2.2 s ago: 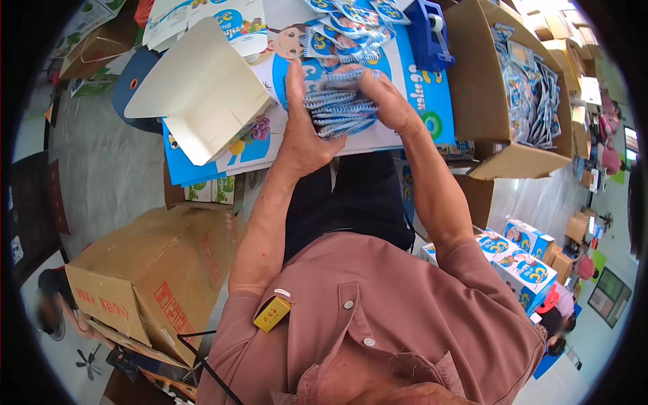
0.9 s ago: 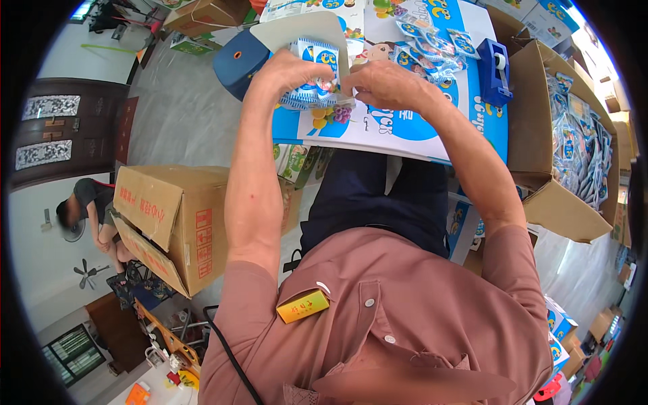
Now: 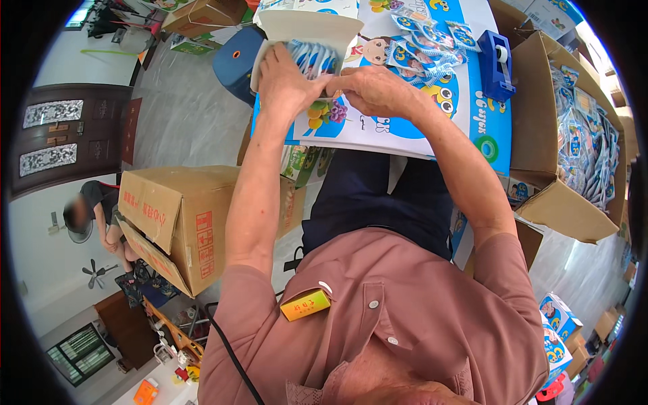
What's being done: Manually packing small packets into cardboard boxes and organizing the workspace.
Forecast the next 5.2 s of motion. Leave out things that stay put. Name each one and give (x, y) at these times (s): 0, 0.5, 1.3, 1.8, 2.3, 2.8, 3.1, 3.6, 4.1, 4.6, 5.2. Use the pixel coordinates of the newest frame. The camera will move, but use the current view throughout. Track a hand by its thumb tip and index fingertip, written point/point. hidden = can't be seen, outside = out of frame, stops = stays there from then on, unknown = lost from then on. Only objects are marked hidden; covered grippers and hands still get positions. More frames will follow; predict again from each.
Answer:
stack of blue and white candy packets: (307, 63) (303, 75) stops
stack of blue and white candy packets: hidden hidden hidden (369, 65) (370, 89) (389, 97) (396, 101) (401, 100) (394, 98) (393, 105) (394, 107)
left hand: (330, 82)/(286, 50) (318, 74)/(297, 59) (405, 82)/(390, 63) (401, 82)/(393, 69) (384, 94)/(382, 87) (391, 100)/(392, 81) (402, 115)/(390, 90) (403, 115)/(393, 93) (404, 117)/(393, 87) (400, 120)/(388, 94) (399, 127)/(389, 85)
right hand: (350, 92)/(333, 92) (341, 106)/(325, 96) (405, 23)/(405, 13) (427, 23)/(435, 25) (463, 34)/(468, 30) (463, 59)/(462, 56) (415, 104)/(406, 95) (424, 47)/(444, 42) (414, 91)/(402, 85) (412, 36)/(425, 23) (416, 92)/(400, 89)

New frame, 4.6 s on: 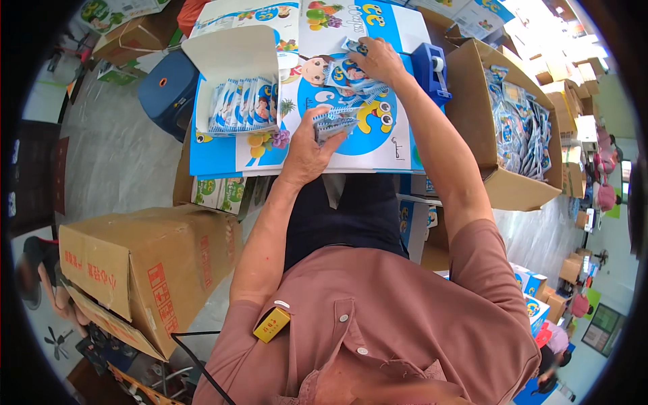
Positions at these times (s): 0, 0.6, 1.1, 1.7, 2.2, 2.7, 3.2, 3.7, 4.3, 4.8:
stack of blue and white candy packets: (335, 124) (338, 125) (324, 125) (331, 128) (334, 134) (337, 130) (342, 126) (337, 131) (337, 131) (346, 135)
small bunch of candy packets: hidden hidden hidden hidden (361, 76) (361, 76) (361, 76) (361, 76) (338, 82) (354, 87)
left hand: (343, 137)/(330, 112) (343, 144)/(333, 104) (342, 143)/(325, 103) (342, 149)/(332, 115) (337, 155)/(324, 103) (345, 146)/(305, 91) (355, 151)/(314, 93) (353, 151)/(330, 110) (354, 150)/(334, 113) (356, 155)/(339, 118)
right hand: (349, 52)/(362, 39) (359, 109)/(343, 106) (362, 93)/(337, 85) (366, 91)/(374, 81) (355, 122)/(344, 104) (366, 115)/(348, 107) (372, 108)/(345, 94) (391, 77)/(381, 54) (337, 76)/(345, 61) (359, 94)/(363, 77)

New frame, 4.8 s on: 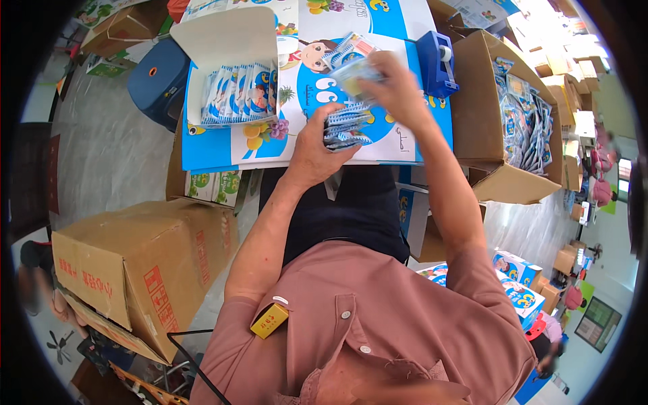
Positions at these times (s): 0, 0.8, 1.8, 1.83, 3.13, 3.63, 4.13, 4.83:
small bunch of candy packets: (358, 75) (348, 77) (369, 47) (364, 52) (361, 96) (357, 97) hidden hidden
left hand: (358, 146)/(340, 107) (358, 146)/(341, 109) (357, 146)/(341, 109) (356, 146)/(341, 110) (361, 156)/(364, 120) (361, 154)/(362, 111) (364, 149)/(314, 79) (361, 148)/(334, 95)
right hand: (361, 82)/(365, 64) (347, 82)/(366, 63) (368, 45)/(369, 39) (360, 52)/(363, 46) (400, 73)/(338, 82) (391, 72)/(336, 77) (381, 70)/(337, 83) (380, 80)/(334, 73)

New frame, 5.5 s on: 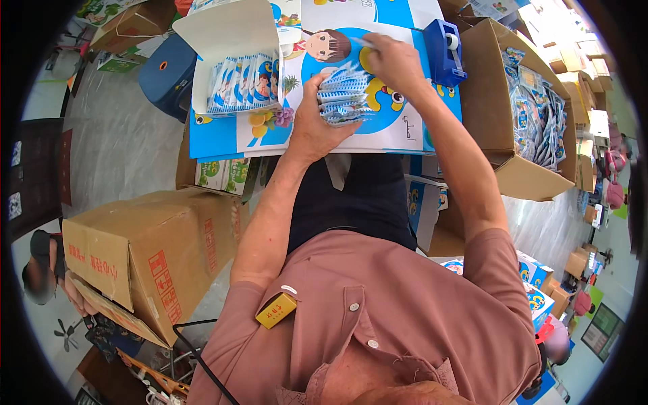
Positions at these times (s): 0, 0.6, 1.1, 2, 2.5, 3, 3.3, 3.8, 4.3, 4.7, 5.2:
white and blue CC Stick display box: (236, 65) (236, 65) (236, 65) (239, 67) (276, 66) (319, 67) (322, 67) (321, 66) (321, 68) (318, 83) (321, 82)
stack of blue and white candy packets: (243, 82) (243, 82) hidden hidden hidden hidden hidden (299, 79) (302, 84) (298, 103) (302, 99)
stack of blue and white candy packets: (343, 96) (352, 99) (224, 67) (251, 71) (293, 78) (327, 74) (330, 73) (341, 81) (337, 84) (337, 101) (340, 95)
left hand: (362, 125)/(333, 75) (373, 130)/(328, 65) (266, 89)/(229, 47) (262, 69)/(219, 47) (291, 77)/(263, 49) (317, 90)/(314, 67) (324, 99)/(325, 75) (271, 53)/(285, 46) (290, 61)/(293, 48) (282, 65)/(287, 53) (296, 71)/(297, 50)
right hand: (367, 57)/(363, 46) (380, 56)/(332, 55) (324, 49)/(311, 28) (273, 102)/(269, 78) (329, 107)/(334, 87) (314, 123)/(328, 69) (330, 110)/(341, 70) (372, 58)/(362, 47) (357, 63)/(350, 53) (365, 60)/(357, 60) (333, 80)/(328, 66)

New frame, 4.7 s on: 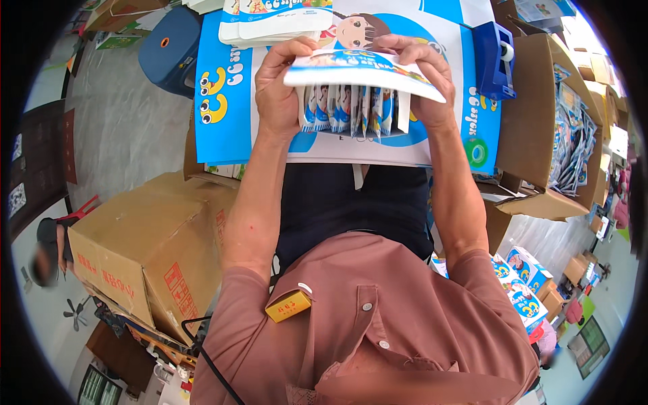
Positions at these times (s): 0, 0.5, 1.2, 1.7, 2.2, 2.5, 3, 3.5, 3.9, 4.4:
white and blue CC Stick display box: (354, 91) (357, 91) (355, 83) (358, 90) (362, 98) (362, 105) (361, 122) (358, 133) (363, 100) (368, 94)
left hand: (307, 59)/(313, 44) (326, 70)/(327, 42) (350, 95)/(340, 68) (357, 95)/(342, 53) (340, 109)/(340, 82) (324, 107)/(338, 85) (329, 152)/(336, 114) (340, 163)/(356, 147) (341, 121)/(364, 115) (344, 125)/(357, 103)
right hand: (410, 61)/(400, 61) (368, 80)/(363, 63) (351, 89)/(366, 58) (377, 91)/(371, 55) (421, 114)/(386, 81) (395, 112)/(377, 85) (387, 161)/(373, 131) (393, 149)/(374, 146) (398, 136)/(384, 111) (389, 130)/(383, 104)

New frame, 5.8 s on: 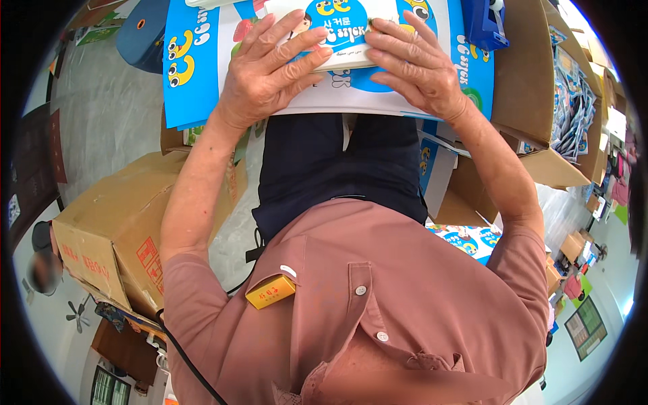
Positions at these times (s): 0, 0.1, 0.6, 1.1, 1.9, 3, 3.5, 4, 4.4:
white and blue CC Stick display box: (339, 30) (339, 28) (335, 23) (337, 31) (365, 12) (374, 7) stops
strip of clear tape: hidden hidden hidden hidden hidden (493, 43) (484, 51) (386, 46) (387, 43)
left hand: (317, 73)/(331, 52) (319, 74)/(334, 54) (333, 67)/(350, 37) (337, 67)/(352, 39) (358, 54)/(373, 31) (366, 46)/(380, 33) (371, 45)/(384, 31) (378, 44)/(389, 25) (380, 50)/(395, 36)
right hand: (379, 73)/(369, 52) (379, 69)/(366, 54) (375, 26)/outside outside (495, 5)/(514, 10) (500, 58)/(488, 55) (489, 55)/(477, 52) (398, 45)/(384, 48) (395, 48)/(382, 50)

